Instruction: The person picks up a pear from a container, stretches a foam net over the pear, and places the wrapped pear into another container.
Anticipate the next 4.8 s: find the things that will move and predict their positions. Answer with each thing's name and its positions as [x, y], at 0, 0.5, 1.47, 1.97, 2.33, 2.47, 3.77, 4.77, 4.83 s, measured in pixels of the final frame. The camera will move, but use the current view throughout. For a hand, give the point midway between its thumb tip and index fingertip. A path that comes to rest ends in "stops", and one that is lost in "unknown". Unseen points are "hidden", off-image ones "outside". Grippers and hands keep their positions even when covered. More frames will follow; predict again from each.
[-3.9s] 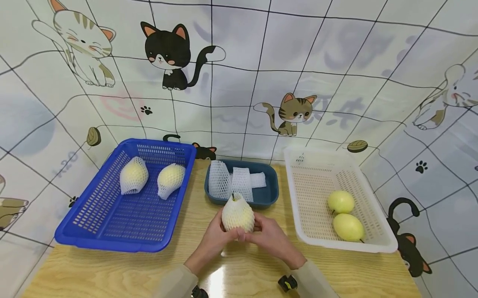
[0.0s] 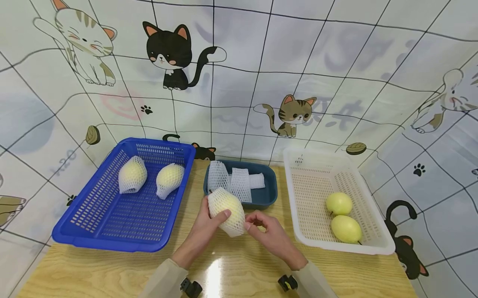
yellow pear wrapped in white foam net: [227, 212] [207, 189] [136, 190] [140, 203] [140, 204] [136, 202] stops
left hand: [226, 202] [206, 180] [147, 179] [149, 192] [149, 193] [148, 190] [214, 200] [209, 198] [209, 198]
right hand: [247, 224] [251, 221] [251, 224] [250, 224] [250, 225] [251, 225] [282, 218] [341, 177] [341, 176]

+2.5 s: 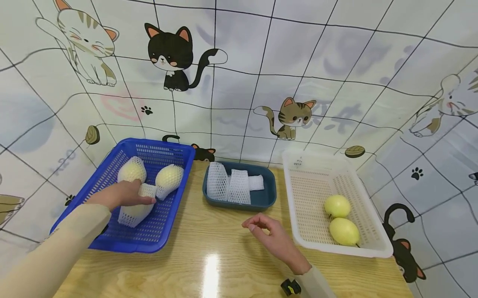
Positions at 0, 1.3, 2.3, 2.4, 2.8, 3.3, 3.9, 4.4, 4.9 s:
yellow pear: [337, 206] [337, 206] [337, 206] [337, 206] [337, 206] [337, 206] [335, 206] [339, 202] [338, 195]
left hand: [148, 191] [214, 201] stops
right hand: [250, 227] [281, 220] [340, 179] [340, 179] [334, 185] [330, 194] [328, 204] [333, 197] [332, 188]

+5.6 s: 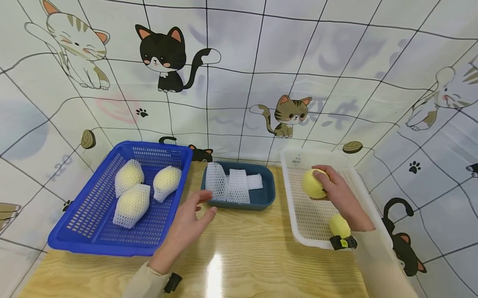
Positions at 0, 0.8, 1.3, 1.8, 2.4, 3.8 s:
yellow pear: [316, 184] [263, 202] [246, 213] [241, 217] [235, 224] [233, 235]
left hand: [216, 201] [240, 209] [246, 216] [242, 217] [236, 222] [234, 234]
right hand: [316, 169] [266, 187] [249, 199] [248, 201] [249, 208] [248, 216]

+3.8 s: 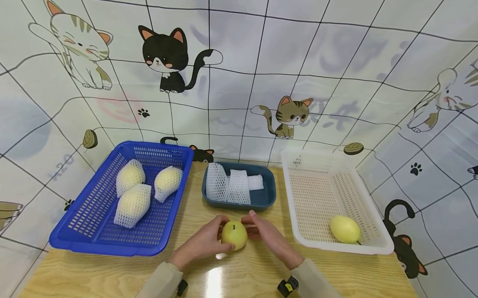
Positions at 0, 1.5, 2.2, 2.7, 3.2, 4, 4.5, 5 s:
white foam net sleeve: [238, 187] [238, 187] [237, 187] [238, 186] [242, 183] [246, 179] [245, 186] [244, 188]
left hand: [235, 234] [215, 212] [216, 213] [216, 213] [217, 213] [220, 209] [220, 205] [225, 203]
right hand: [249, 217] [252, 176] [250, 186] [251, 190] [251, 183] [256, 180] [255, 188] [254, 191]

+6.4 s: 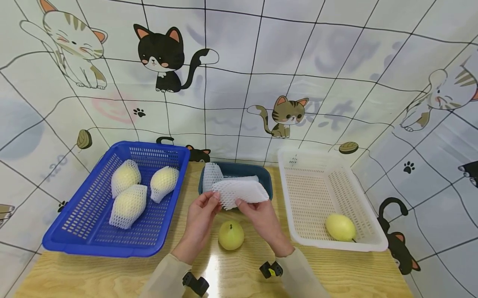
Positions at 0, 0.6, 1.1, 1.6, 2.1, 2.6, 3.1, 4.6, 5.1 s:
white foam net sleeve: [239, 192] [234, 188] [241, 198] [240, 207] [232, 205] [232, 202] [231, 217] [232, 230] [232, 232]
left hand: [221, 194] [219, 193] [228, 196] [230, 201] [228, 199] [222, 195] [223, 207] [224, 219] [224, 222]
right hand: [240, 196] [249, 192] unknown

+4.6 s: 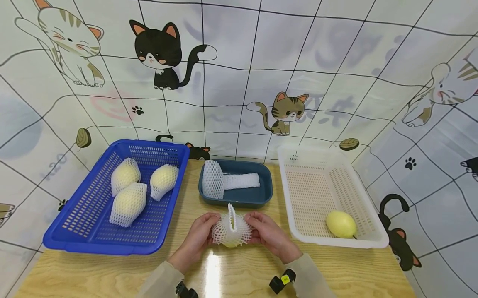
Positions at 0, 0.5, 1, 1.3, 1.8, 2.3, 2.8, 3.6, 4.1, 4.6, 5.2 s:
left hand: [224, 217] [224, 219] [224, 221] [224, 221] [224, 222] [223, 222] [220, 225] stops
right hand: [246, 220] [246, 223] [246, 224] [246, 225] [247, 226] [248, 227] [248, 225] [250, 230] [251, 230] [247, 223] [247, 225]

